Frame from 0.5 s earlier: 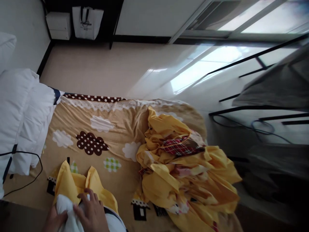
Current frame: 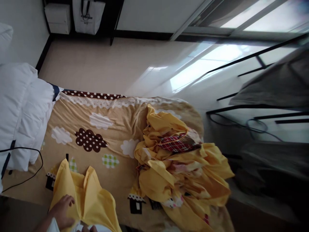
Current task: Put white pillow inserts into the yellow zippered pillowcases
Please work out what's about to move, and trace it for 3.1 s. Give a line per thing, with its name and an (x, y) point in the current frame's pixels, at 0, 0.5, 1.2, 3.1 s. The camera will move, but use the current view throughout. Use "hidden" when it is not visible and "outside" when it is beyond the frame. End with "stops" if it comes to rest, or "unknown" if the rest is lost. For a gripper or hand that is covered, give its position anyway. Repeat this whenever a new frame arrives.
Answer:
white pillow insert: (82, 228) (83, 221) (84, 210) (85, 212)
yellow zippered pillowcase: (87, 197) (88, 187) (90, 173) (82, 172)

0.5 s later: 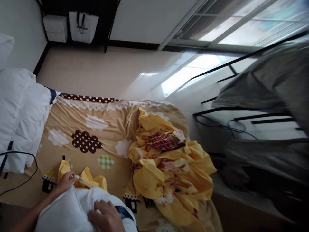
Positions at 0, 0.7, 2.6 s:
white pillow insert: (79, 220) (81, 208) (81, 211)
yellow zippered pillowcase: (85, 187) (87, 172) (79, 172)

